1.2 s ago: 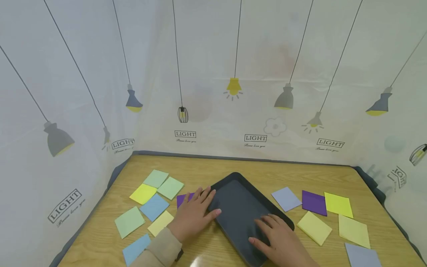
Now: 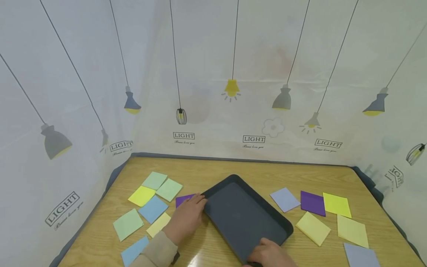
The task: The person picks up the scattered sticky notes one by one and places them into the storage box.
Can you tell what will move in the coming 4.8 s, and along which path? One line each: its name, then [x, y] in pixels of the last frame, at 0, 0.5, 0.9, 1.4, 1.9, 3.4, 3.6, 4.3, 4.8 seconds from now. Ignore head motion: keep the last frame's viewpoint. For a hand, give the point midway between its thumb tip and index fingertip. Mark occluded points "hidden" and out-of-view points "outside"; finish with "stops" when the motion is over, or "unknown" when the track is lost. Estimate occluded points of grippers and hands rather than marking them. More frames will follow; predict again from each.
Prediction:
black rectangular tray: [248, 218] [245, 217] [243, 217] [239, 218] stops
left hand: [204, 201] [202, 207] [202, 215] [200, 228] [202, 242] stops
right hand: [244, 258] [251, 260] [258, 259] [267, 255] [270, 251] [286, 226] [296, 220] [304, 219] [304, 220]

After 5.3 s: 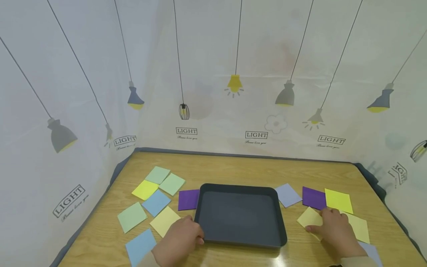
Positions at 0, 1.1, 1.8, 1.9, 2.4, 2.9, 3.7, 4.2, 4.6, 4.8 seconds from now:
pale yellow sticky note pad: [313, 222] [310, 223] [308, 220] [307, 218] [297, 213] [279, 216] [268, 223] [265, 230] stops
right hand: [308, 218] [309, 208] [304, 202] [303, 201] [291, 195] [272, 198] [260, 205] [258, 211] stops

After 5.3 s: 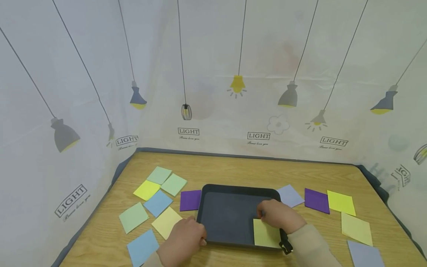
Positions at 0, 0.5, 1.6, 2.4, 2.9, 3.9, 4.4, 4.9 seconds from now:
right hand: [260, 215] [260, 213] [257, 212] [263, 212] [273, 210] [300, 213] [312, 214] [325, 214]

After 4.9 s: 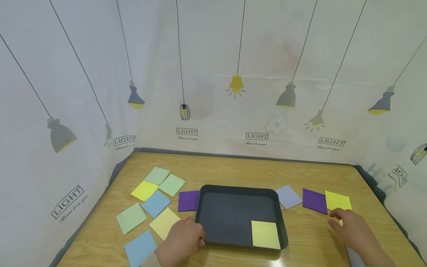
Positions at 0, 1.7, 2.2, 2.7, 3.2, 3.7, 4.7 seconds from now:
pale yellow sticky note pad: [341, 222] [350, 227] stops
right hand: [323, 214] [338, 220] unknown

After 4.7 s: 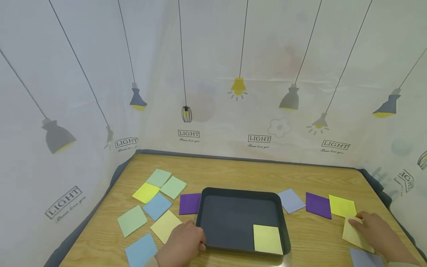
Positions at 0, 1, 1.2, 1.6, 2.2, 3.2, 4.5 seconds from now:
pale yellow sticky note pad: [358, 234] [351, 232] [348, 231] [339, 228] [326, 225] [305, 219] [278, 218]
right hand: [345, 216] [340, 213] [337, 212] [332, 209] [319, 208] [300, 203] [270, 202]

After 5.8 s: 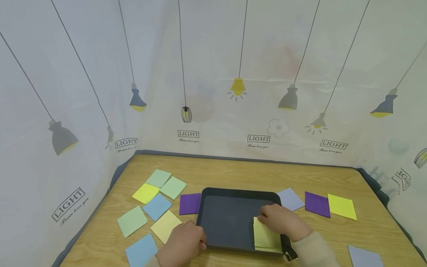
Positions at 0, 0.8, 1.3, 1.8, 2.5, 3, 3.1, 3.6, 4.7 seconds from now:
right hand: [259, 216] [264, 220] [264, 223] [262, 223] [261, 215] [269, 213] [271, 213] [286, 216] [318, 225]

